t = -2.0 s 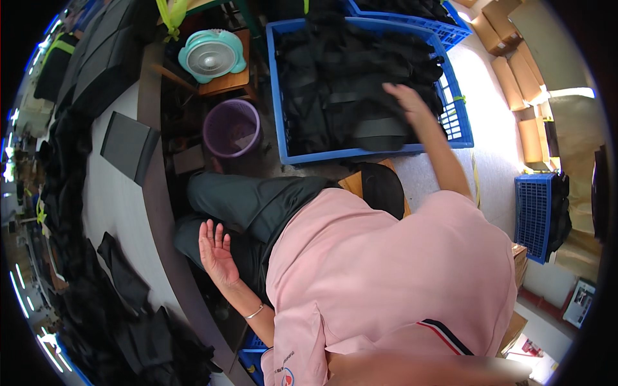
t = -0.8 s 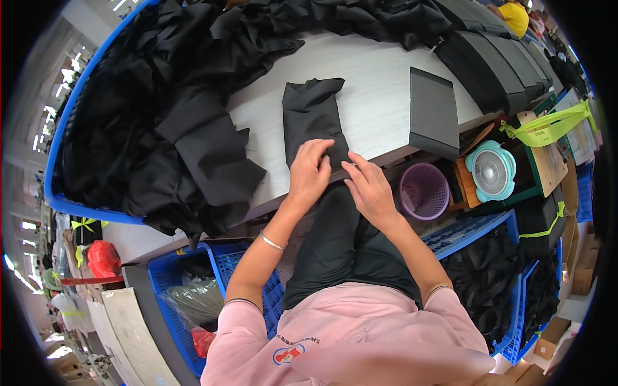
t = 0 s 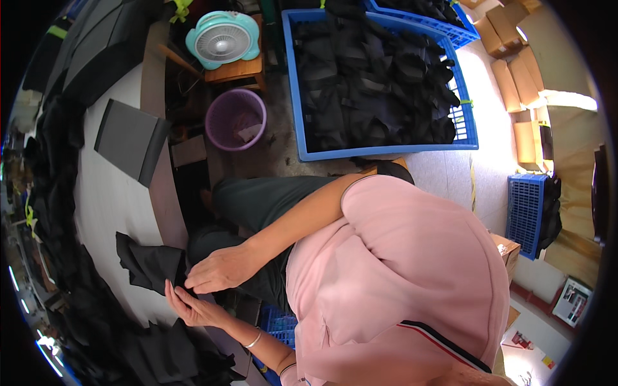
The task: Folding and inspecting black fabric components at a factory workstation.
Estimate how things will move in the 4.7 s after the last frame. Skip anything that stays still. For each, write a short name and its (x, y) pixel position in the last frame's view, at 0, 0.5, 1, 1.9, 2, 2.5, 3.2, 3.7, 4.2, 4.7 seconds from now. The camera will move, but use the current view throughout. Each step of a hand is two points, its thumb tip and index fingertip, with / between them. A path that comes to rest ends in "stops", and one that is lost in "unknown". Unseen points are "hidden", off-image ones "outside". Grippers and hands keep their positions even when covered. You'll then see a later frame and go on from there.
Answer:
black fabric pouch with loop strap: hidden hidden hidden (405, 47) (391, 39) (220, 221) (244, 245) (238, 255) stops
black fabric pouch with loop strap: (154, 265) (194, 218) (163, 288) (123, 299) stops
left hand: (178, 289)/(175, 284) (248, 263)/(247, 251) (131, 301)/(129, 298) (166, 265)/(155, 253) (180, 245)/(171, 226) (223, 247)/(191, 232) (239, 273)/(206, 255) (215, 279)/(193, 257) (221, 274)/(204, 257) (233, 273)/(210, 256)
right hand: (210, 289)/(203, 285) (188, 250)/(187, 247) (237, 286)/(231, 281) (385, 83)/(392, 69) (370, 85)/(378, 68) (286, 252)/(269, 259) (239, 210)/(224, 209) (235, 211)/(221, 213) (237, 213)/(228, 212) (230, 220)/(221, 211)

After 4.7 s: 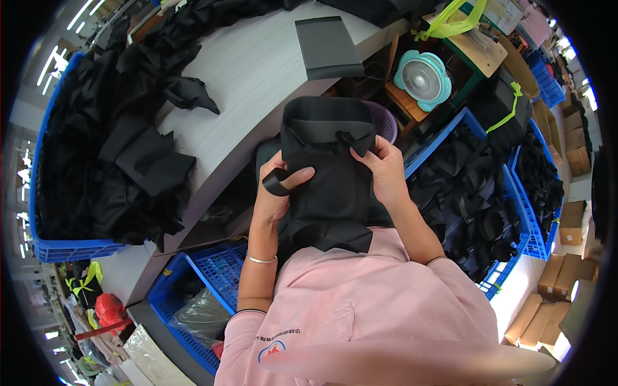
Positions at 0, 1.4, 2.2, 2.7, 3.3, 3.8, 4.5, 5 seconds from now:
black fabric pouch with loop strap: (328, 174) (329, 190) (332, 189) (324, 173) (331, 178) (400, 182) hidden hidden
left hand: (312, 173)/(309, 150) (270, 137)/(272, 110) (318, 131)/(315, 131) (294, 111)/(286, 114) (320, 132)/(314, 126) (328, 135)/(328, 115) (275, 149)/(275, 142) (203, 96)/(179, 104)
right hand: (354, 150)/(353, 141) (361, 177)/(355, 170) (362, 176)/(354, 170) (344, 175)/(355, 185) (343, 171)/(339, 164) (412, 186)/(414, 180) (475, 231)/(483, 228) (295, 138)/(287, 131)

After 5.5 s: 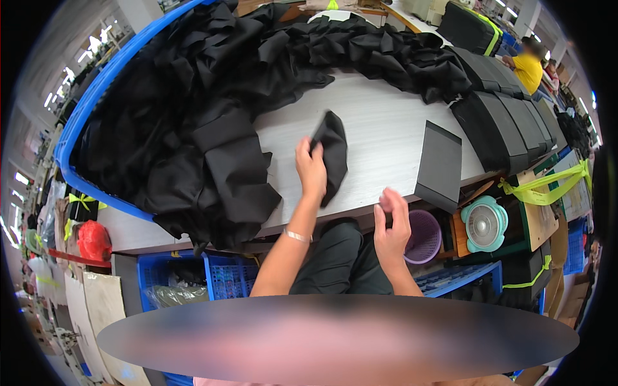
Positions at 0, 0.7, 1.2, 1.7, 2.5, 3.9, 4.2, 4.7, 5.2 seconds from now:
black fabric pouch with loop strap: (330, 154) (356, 261) (361, 289) (333, 220) (304, 228) (364, 240) (353, 237) (350, 254) (355, 174)
left hand: (319, 146)/(312, 140) (336, 228)/(354, 235) (332, 260)/(352, 263) (326, 222)/(341, 203) (313, 215)/(314, 189) (337, 239)/(349, 229) (337, 244)/(350, 235) (345, 253)/(357, 244) (340, 208)/(348, 201)
right hand: (378, 208)/(386, 193) (344, 222)/(340, 231) (325, 250)/(326, 258) (369, 251)/(364, 250) (393, 226)/(399, 213) (415, 196)/(410, 190) (389, 230)/(401, 210) (397, 239)/(395, 226) (413, 169)/(413, 161)

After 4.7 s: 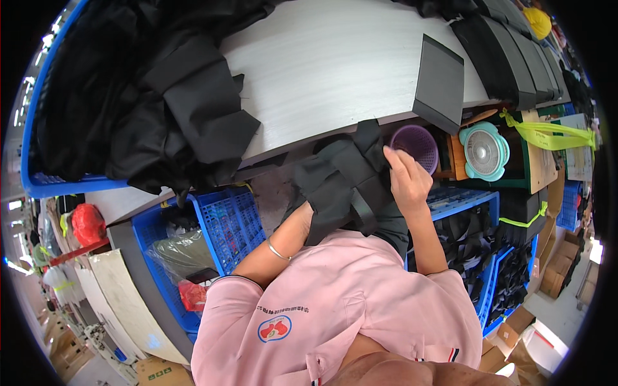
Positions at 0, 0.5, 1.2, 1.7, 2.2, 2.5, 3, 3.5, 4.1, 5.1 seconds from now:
black fabric pouch with loop strap: (343, 181) (339, 89) (360, 90) (361, 77) (341, 60) (341, 62) (342, 61) (342, 61) (342, 61) (354, 60)
flat black stiffener panel: (439, 83) (439, 83) (439, 83) (439, 83) (439, 83) (439, 83) (437, 76) (432, 90) (349, 149) (374, 139)
left hand: (337, 177)/(350, 166) (327, 128)/(335, 119) (342, 102)/(352, 102) (363, 134)/(357, 118) (315, 96)/(305, 91) (301, 105)/(286, 92) (311, 106)/(287, 90) (390, 160)/(383, 126) (363, 159)/(372, 154) (340, 124)/(357, 106)
right hand: (394, 162)/(391, 149) (410, 85)/(409, 75) (386, 123)/(365, 113) (392, 111)/(369, 100) (368, 104)/(372, 93) (369, 105)/(372, 94) (418, 82)/(427, 84) (428, 150)/(431, 141) (385, 192)/(387, 188) (387, 168)/(385, 146)

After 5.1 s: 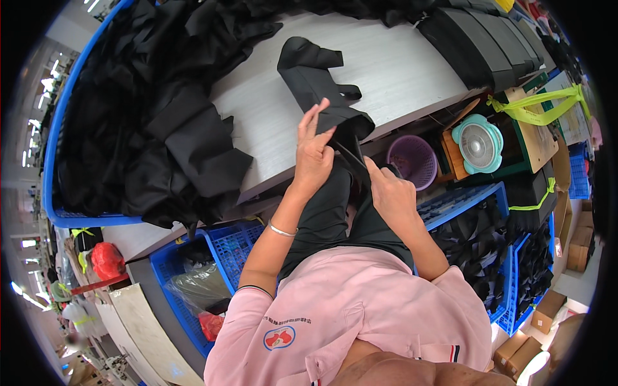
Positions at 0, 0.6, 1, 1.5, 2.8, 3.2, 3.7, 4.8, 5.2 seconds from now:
black fabric pouch with loop strap: (319, 87) (363, 118) (368, 111) (362, 122) (326, 107) (337, 124) (335, 166) (456, 265) hidden
left hand: (322, 147)/(334, 127) (354, 183)/(337, 143) (349, 172)/(355, 138) (353, 176)/(360, 147) (336, 176)/(341, 172) (324, 190)/(325, 175) (313, 180)/(318, 176) (346, 211)/(347, 201) (287, 210)/(283, 202)
right hand: (374, 180)/(367, 159) (381, 132)/(369, 124) (396, 137)/(378, 127) (387, 139)/(372, 131) (324, 164)/(321, 148) (325, 169)/(333, 171) (383, 169)/(386, 166) (469, 283)/(479, 269) (471, 256)/(473, 255)

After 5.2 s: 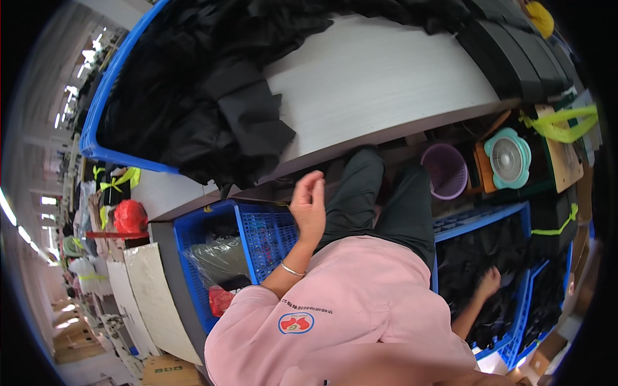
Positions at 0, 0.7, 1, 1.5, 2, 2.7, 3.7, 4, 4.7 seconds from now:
black fabric pouch with loop strap: (251, 111) (248, 105) (293, 91) (387, 120) (388, 135) (385, 153) (364, 190) (338, 180) (369, 156)
left hand: (321, 183)/(319, 175) (267, 146)/(266, 136) (331, 122)/(330, 119) (413, 182)/(415, 178) (368, 120)/(375, 124) (379, 123)/(381, 121) (414, 159)/(425, 151) (338, 116)/(346, 107) (369, 174)/(378, 161)
right hand: (490, 269)/(492, 269) (312, 163)/(309, 158) (341, 136)/(339, 126) (383, 110)/(385, 107) (373, 127)/(373, 127) (394, 143)/(413, 117) (358, 177)/(356, 182) (382, 160)/(383, 157) (410, 117)/(408, 112)

